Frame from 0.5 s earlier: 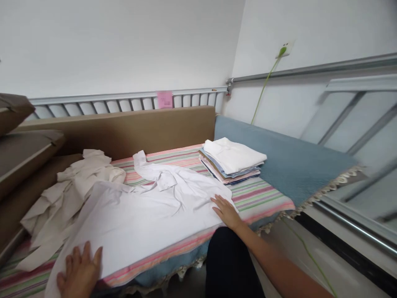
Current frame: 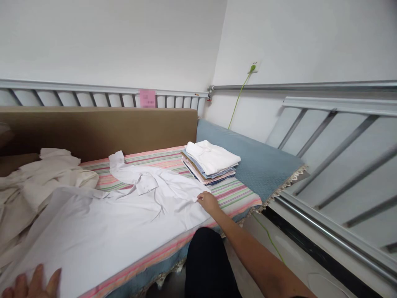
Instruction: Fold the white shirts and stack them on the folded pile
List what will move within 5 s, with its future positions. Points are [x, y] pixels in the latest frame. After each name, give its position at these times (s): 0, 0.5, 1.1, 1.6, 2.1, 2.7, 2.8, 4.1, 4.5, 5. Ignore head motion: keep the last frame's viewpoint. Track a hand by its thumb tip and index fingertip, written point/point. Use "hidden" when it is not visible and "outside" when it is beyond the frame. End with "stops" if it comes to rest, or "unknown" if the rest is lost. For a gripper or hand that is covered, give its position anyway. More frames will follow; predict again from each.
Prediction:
white long-sleeved shirt: [121, 219] [121, 221] [125, 217] [131, 217] [135, 217] [143, 213] [146, 212] [138, 213] [150, 205] [150, 206]
right hand: [199, 199]/[198, 198] [196, 198]/[194, 196] [192, 197]/[189, 190] [196, 195]/[188, 192] [194, 197]/[189, 196] [191, 212]/[188, 213] [190, 213]/[188, 213] [191, 208]/[187, 209] stops

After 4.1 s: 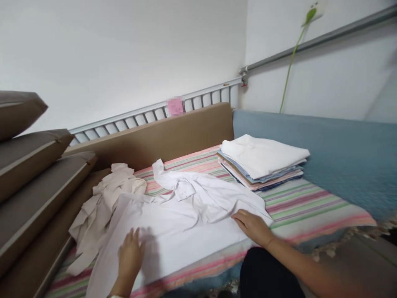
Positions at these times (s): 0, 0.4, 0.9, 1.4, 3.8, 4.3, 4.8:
white long-sleeved shirt: [180, 219] [190, 212] [189, 213] [180, 218] [180, 223] [181, 222] [172, 225]
left hand: [149, 233]/[147, 223] [197, 189]/[187, 188] [148, 176]/[147, 174] [112, 247]/[116, 239] [99, 285]/[107, 274] [125, 244]/[134, 238] [101, 219]/[103, 217]

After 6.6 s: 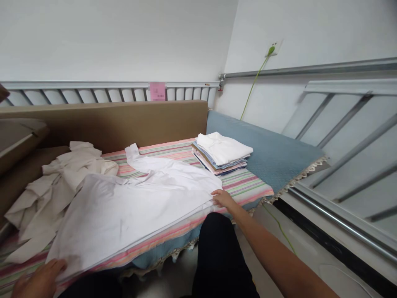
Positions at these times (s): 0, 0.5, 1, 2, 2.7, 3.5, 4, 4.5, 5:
white long-sleeved shirt: [141, 205] [146, 202] [147, 202] [150, 201] [154, 198] [157, 197] [159, 196] [156, 197] [164, 197]
right hand: [214, 196]/[213, 194] [188, 203]/[187, 193] [171, 197]/[169, 194] [186, 209]/[179, 204] [185, 207]/[176, 203] [187, 200]/[182, 199] [188, 189]/[183, 185] [179, 198]/[175, 193] [199, 206]/[198, 195]

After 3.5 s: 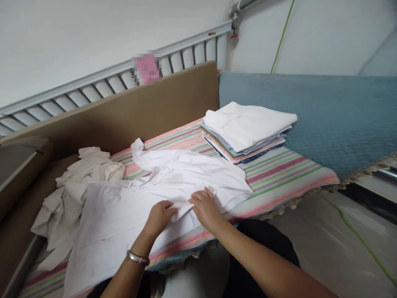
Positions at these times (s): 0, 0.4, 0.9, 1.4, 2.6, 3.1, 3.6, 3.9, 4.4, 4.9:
white long-sleeved shirt: [158, 203] [161, 201] [159, 202] [170, 198] [160, 198] [154, 201] [161, 207] [166, 201] [162, 192] [166, 189]
left hand: [177, 208]/[177, 212] [160, 182]/[159, 180] [182, 218]/[184, 203] [181, 217]/[177, 198] [114, 181]/[117, 182] unknown
right hand: [194, 205]/[188, 204] [194, 192]/[187, 186] [184, 203]/[179, 196] [213, 208]/[211, 193] [163, 174]/[161, 174] [155, 162]/[154, 159] [159, 156]/[162, 149] [170, 156]/[173, 153] [174, 147]/[175, 144] [192, 146]/[192, 146]

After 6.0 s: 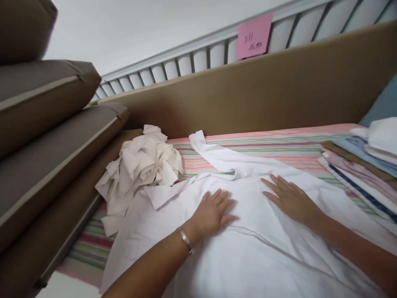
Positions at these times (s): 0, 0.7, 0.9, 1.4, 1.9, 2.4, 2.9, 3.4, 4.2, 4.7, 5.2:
white long-sleeved shirt: [233, 225] [220, 223] [218, 221] [217, 218] [224, 215] [210, 214] [221, 220] [243, 269] [239, 281] outside outside
left hand: [232, 215]/[232, 198] [165, 191]/[171, 182] [163, 200]/[169, 190] [164, 196]/[167, 184] [163, 193]/[166, 183] [164, 194]/[167, 183] [160, 172]/[159, 173] [142, 211]/[147, 212] [130, 210]/[136, 209] unknown
right hand: [265, 193]/[262, 181] [209, 205]/[203, 194] [201, 201]/[197, 190] [187, 190]/[184, 181] [219, 159]/[215, 156] [212, 151]/[213, 149] [225, 124]/[226, 123] [367, 171]/[342, 172] outside outside outside

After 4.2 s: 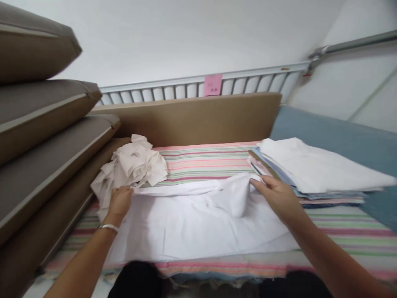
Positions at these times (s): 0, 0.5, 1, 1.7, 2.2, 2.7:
white long-sleeved shirt: [198, 217] [206, 213] [203, 219] [213, 208] [202, 212] [199, 215]
right hand: [247, 182]/[249, 189] [251, 203]/[258, 214] [238, 213]/[245, 224] [253, 176]/[252, 170] [252, 175]/[247, 173] [249, 170]/[244, 168]

